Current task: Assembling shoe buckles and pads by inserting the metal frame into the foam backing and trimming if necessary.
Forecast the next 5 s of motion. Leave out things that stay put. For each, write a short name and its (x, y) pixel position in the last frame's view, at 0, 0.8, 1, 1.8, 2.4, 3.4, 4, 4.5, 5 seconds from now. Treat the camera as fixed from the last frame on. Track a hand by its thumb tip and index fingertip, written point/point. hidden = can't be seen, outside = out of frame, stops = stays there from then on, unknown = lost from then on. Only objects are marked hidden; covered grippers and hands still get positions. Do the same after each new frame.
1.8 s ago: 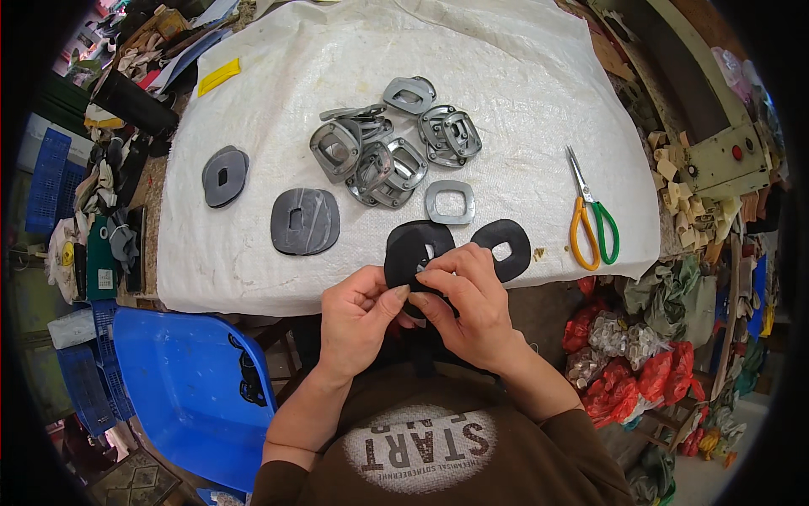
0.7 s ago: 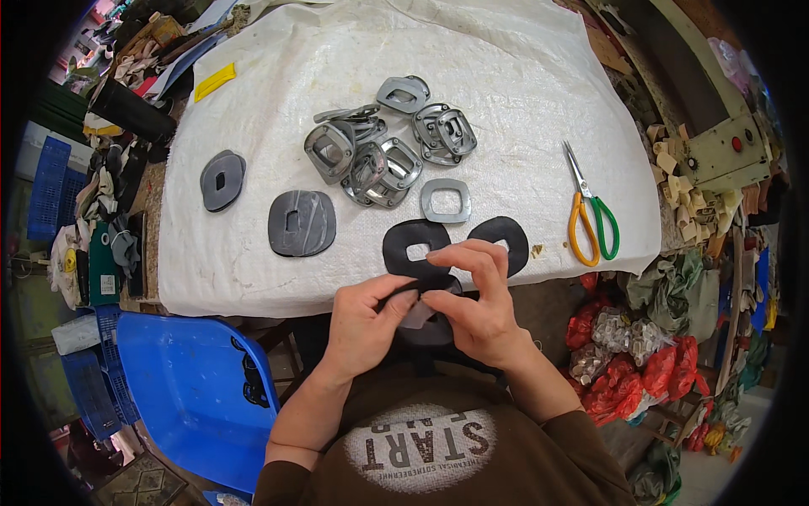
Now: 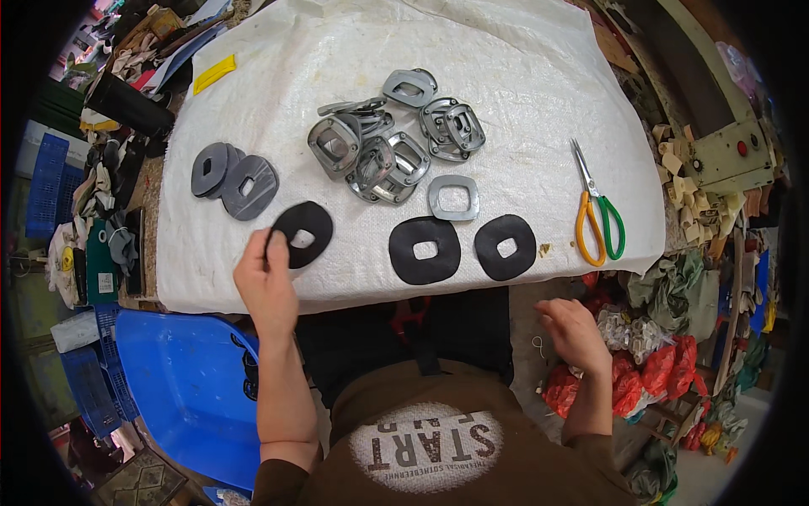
black foam pad: (302, 235) (425, 264) (428, 264) (428, 266) (429, 276) (427, 287) (431, 273) (422, 270) (426, 303)
left hand: (284, 236)/(291, 231) (402, 290)/(407, 249) (405, 292)/(412, 250) (406, 297)/(417, 256) (411, 298)/(426, 263) (413, 298)/(416, 287) (419, 296)/(422, 286) (416, 293)/(418, 285) (416, 296)/(422, 294)
right hand: (547, 322)/(542, 308) (416, 295)/(416, 286) (421, 294)/(420, 287) (424, 296)/(426, 298) (430, 298)/(431, 299) (432, 303)/(435, 300) (434, 296)/(438, 294) stops

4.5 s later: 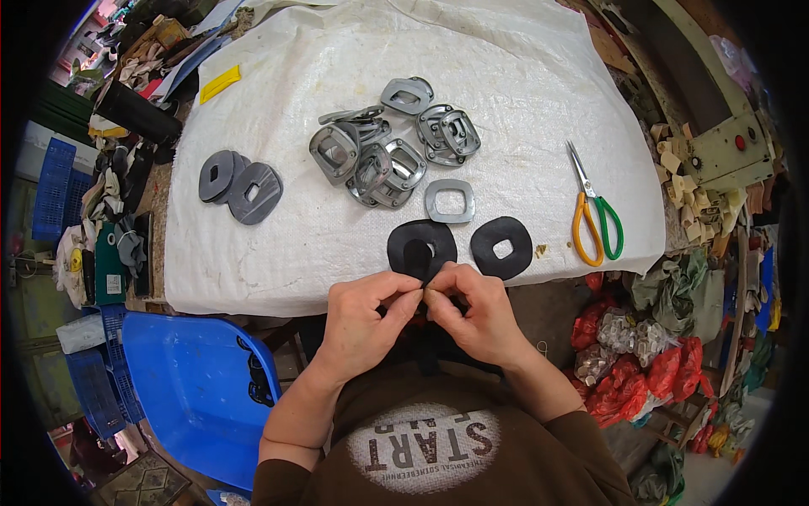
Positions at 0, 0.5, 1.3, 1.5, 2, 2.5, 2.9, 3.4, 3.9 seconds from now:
black foam pad: (418, 271) (422, 303) (426, 298) (416, 277) (350, 243) (331, 252) (317, 265) (292, 258) (285, 254)
black foam pad: hidden hidden hidden hidden (380, 232) (356, 243) (345, 262) (352, 258) (346, 247)
left hand: (413, 293)/(415, 285) (412, 296)/(419, 294) (418, 300)/(422, 304) (415, 295)/(420, 298) (330, 254)/(333, 259) (311, 260)/(315, 259) (290, 257)/(298, 252) (261, 260)/(256, 261) (298, 275)/(294, 244)
right hand: (429, 298)/(435, 293) (432, 298)/(433, 289) (440, 303)/(439, 295) (441, 299)/(442, 289) (490, 253)/(484, 252) (381, 285)/(367, 259) (382, 276)/(368, 266) (391, 257)/(386, 239) (381, 248)/(358, 218)

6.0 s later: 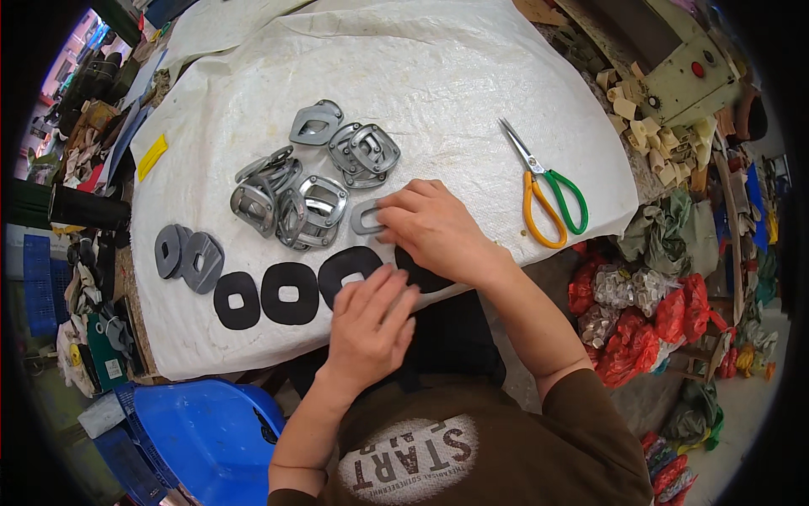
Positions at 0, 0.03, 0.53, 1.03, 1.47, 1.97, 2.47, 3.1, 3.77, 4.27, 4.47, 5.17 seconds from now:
silver metal buckle frame: (374, 216) (374, 213) (478, 210) (490, 201) (430, 258) stops
right hand: (394, 236)/(386, 218) (395, 233)/(387, 216) (483, 197)/(479, 186) (489, 236)/(496, 191) (446, 289)/(442, 238) (445, 286)/(436, 239) (443, 287)/(433, 242) (445, 285)/(435, 243) (444, 285)/(435, 245) (443, 284)/(431, 243) stops

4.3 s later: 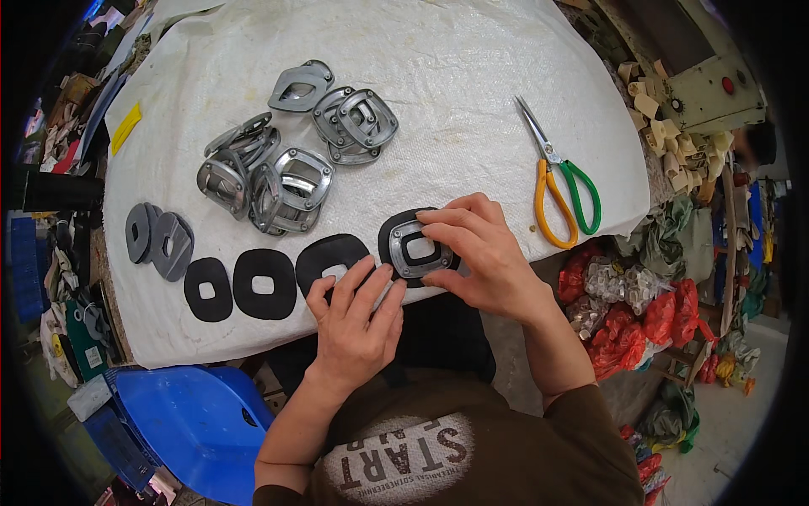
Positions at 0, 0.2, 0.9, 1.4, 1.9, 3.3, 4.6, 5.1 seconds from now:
black foam pad: (416, 244) (416, 244) (416, 244) (418, 257) (387, 315) (379, 342) (389, 339) (389, 345)
silver metal buckle frame: (420, 248) (420, 248) (421, 248) (421, 262) (389, 326) (378, 352) (389, 349) (389, 354)
left hand: (389, 309)/(398, 285) (391, 309)/(398, 286) (398, 315)/(398, 290) (393, 331)/(400, 299) (366, 330)/(381, 313) (351, 349)/(366, 340) (360, 356)/(367, 346) (366, 355)/(375, 347)
right hand: (437, 279)/(428, 234) (439, 279)/(431, 232) (439, 277)/(430, 228) (434, 303)/(437, 240) (413, 357)/(414, 319) (412, 335)/(397, 279) (396, 358)/(398, 291) (408, 347)/(418, 296)

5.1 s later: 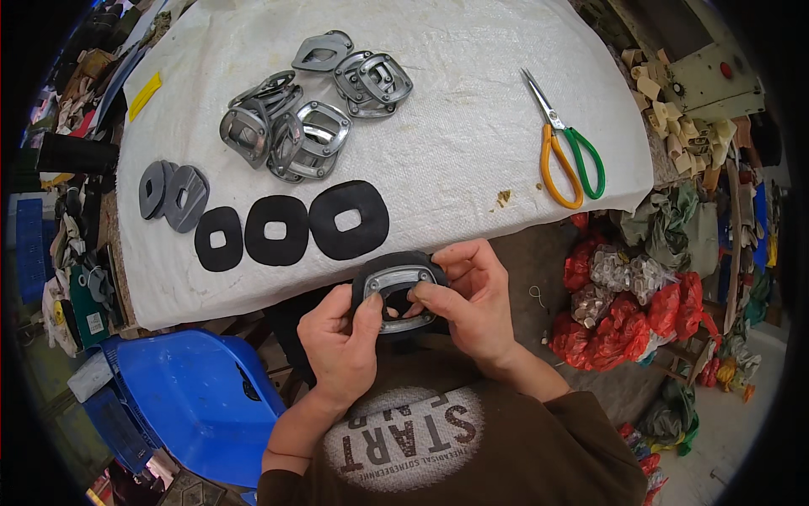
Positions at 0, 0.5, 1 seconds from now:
silver metal buckle frame: (399, 299) (416, 294) (415, 300)
left hand: (376, 298)/(386, 293) (393, 294)/(396, 279) (385, 295)/(394, 291)

